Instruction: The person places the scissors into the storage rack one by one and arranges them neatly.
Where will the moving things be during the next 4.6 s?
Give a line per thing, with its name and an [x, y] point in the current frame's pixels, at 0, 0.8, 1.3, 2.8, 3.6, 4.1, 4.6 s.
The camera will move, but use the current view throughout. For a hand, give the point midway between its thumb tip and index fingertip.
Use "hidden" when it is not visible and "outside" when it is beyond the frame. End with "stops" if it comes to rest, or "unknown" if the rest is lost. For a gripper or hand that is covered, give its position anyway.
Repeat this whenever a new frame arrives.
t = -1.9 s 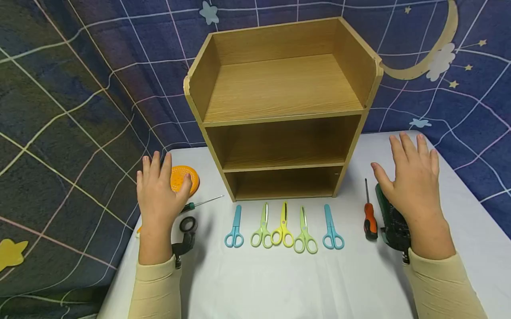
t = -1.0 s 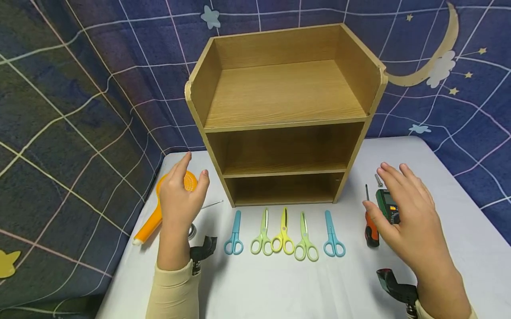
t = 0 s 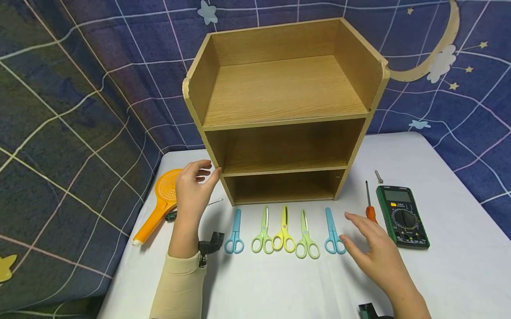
blue scissors: [333, 235] [332, 235] [334, 234] [365, 207] [365, 115] [271, 78] [226, 98]
right hand: [337, 226] [333, 242] [336, 238] [370, 216] [378, 125] [286, 88] [246, 106]

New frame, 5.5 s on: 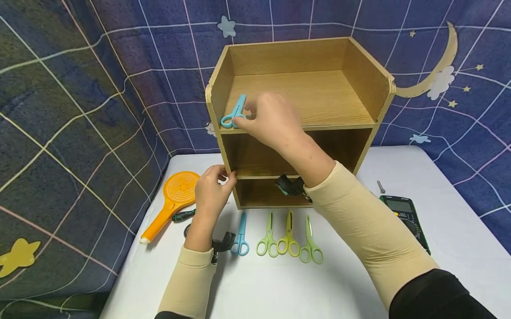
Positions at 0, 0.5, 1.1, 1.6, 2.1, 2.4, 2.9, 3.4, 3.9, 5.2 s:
light green scissors: [310, 243] [310, 243] [310, 243] [310, 243] [310, 243] [310, 243] [310, 243] [310, 242] [319, 235] [343, 132]
right hand: [239, 123] [236, 126] [236, 116] [273, 136] [293, 183] [299, 208] [310, 235] [315, 251] [327, 245] [357, 143]

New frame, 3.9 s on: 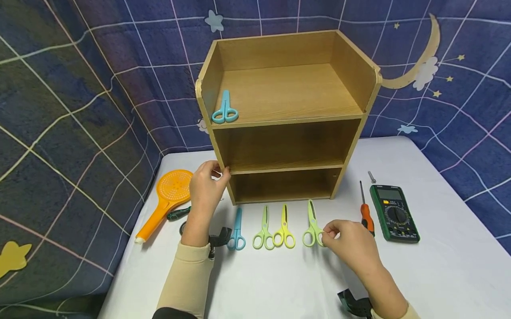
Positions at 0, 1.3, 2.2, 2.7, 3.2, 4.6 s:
light green scissors: [313, 226] [332, 123] [256, 98] [254, 104] stops
right hand: [320, 236] [346, 133] [273, 104] [266, 107] [285, 96] [291, 216]

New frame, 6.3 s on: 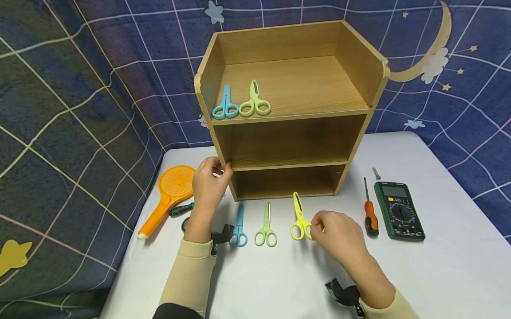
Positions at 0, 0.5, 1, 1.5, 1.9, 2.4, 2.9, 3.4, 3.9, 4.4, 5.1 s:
yellow scissors: [300, 219] [324, 204] [341, 153] [319, 102] [288, 95] [284, 97] stops
right hand: [310, 228] [335, 212] [353, 164] [331, 113] [302, 105] [299, 96] [317, 118] [312, 156] [293, 190] [275, 219] [272, 235]

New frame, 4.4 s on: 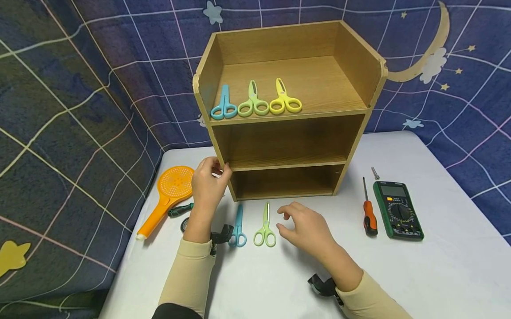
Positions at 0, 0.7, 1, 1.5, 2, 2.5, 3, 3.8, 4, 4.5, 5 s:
light green scissors: [266, 226] [266, 227] [269, 229] [287, 221] [317, 199] [351, 153] [336, 88] [317, 96] stops
right hand: [274, 219] [271, 235] [277, 235] [299, 229] [328, 207] [365, 162] [350, 95] [333, 92] [343, 94] [334, 147] [287, 201]

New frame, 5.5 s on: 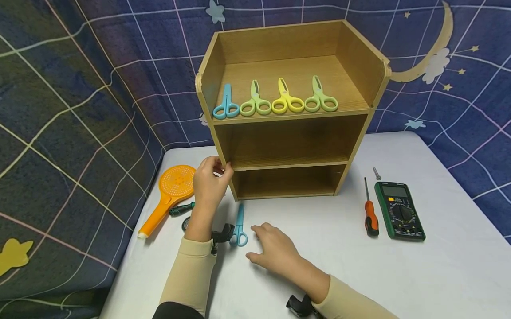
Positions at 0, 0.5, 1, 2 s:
blue scissors: [240, 227] [239, 226] [257, 227] [358, 126]
right hand: [246, 239] [240, 243] [256, 237] [356, 142]

